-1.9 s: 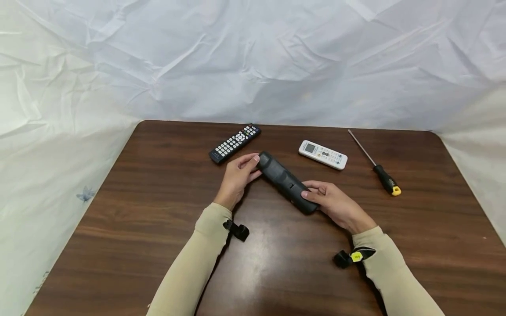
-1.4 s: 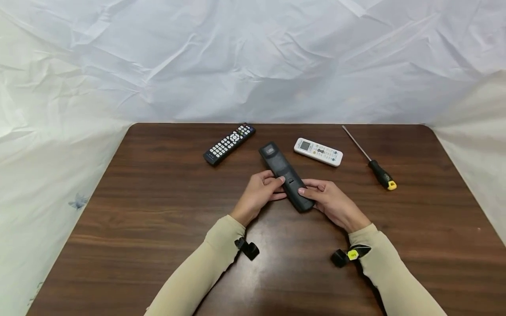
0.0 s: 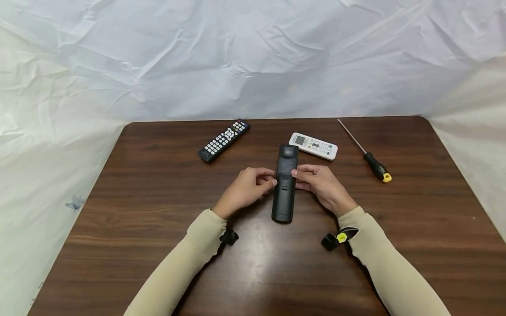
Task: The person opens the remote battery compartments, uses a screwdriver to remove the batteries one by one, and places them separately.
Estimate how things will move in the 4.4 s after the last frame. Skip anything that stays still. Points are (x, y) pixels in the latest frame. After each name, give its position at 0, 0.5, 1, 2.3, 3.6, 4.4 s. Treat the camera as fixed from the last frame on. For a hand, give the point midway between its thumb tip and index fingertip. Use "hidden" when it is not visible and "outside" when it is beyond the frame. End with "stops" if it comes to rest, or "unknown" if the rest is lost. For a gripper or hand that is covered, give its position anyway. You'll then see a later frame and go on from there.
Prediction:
left hand: (279, 179) (284, 203) (286, 207) (288, 207) (292, 201) (291, 200)

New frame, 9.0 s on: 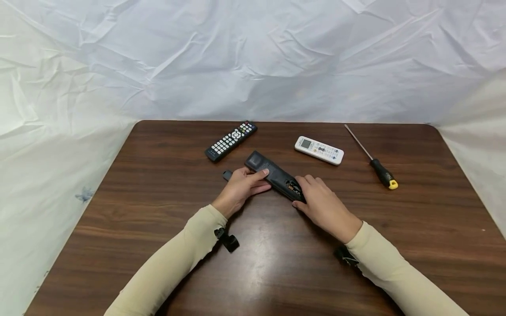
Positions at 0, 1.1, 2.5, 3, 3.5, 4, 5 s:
black remote with battery compartment: (276, 177) (276, 191) (280, 189) stops
black and yellow screwdriver: (372, 160) (372, 160) (373, 160) (373, 160) (380, 165) (390, 160) (380, 188)
left hand: (267, 170) (260, 190) (262, 192) (263, 190) (266, 197) stops
right hand: (297, 193) (301, 190) (387, 172) (386, 174) (393, 174) (402, 167) (394, 191)

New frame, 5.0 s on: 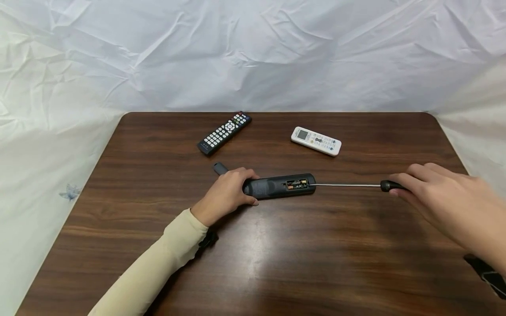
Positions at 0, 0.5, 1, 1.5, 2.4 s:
black and yellow screwdriver: (382, 185) (376, 187) (361, 185) (365, 181) (332, 158)
right hand: (396, 189) (393, 189) (377, 188) (384, 181) (351, 154)

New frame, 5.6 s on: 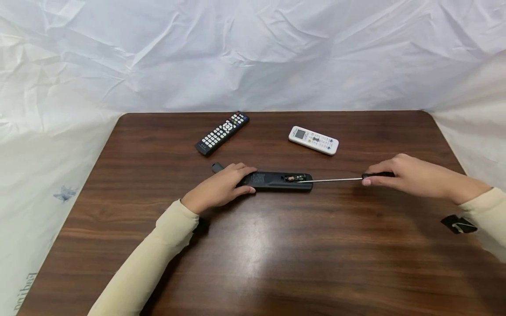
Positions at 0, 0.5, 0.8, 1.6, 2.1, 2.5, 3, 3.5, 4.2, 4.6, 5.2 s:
black and yellow screwdriver: (363, 178) (354, 182) (356, 183) (359, 184) (363, 179) (369, 181) (360, 188) (350, 194) (350, 202) (348, 200) (346, 210)
black and copper battery: (294, 179) (287, 183) (287, 183) (287, 182) (279, 141) stops
black and copper battery: (296, 176) (288, 179) (289, 179) (289, 178) (288, 183) (288, 182) (289, 176) stops
left hand: (258, 180) (251, 187) (251, 188) (251, 189) (251, 189) (251, 189) (255, 190) (257, 198) (264, 197) stops
right hand: (368, 182) (358, 188) (359, 187) (366, 188) (371, 185) (381, 190) (373, 197) (366, 205) (366, 214) (369, 217) (365, 221)

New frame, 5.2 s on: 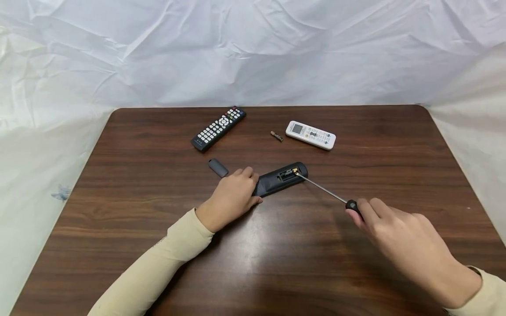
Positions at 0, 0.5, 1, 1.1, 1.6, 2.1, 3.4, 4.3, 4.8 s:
black and yellow screwdriver: (347, 204) (352, 190) (339, 193) (341, 189) (344, 178) (343, 185) (346, 188) (348, 192) (356, 188)
right hand: (366, 214) (367, 202) (360, 207) (361, 204) (363, 188) (362, 198) (360, 196) (360, 199) (364, 190)

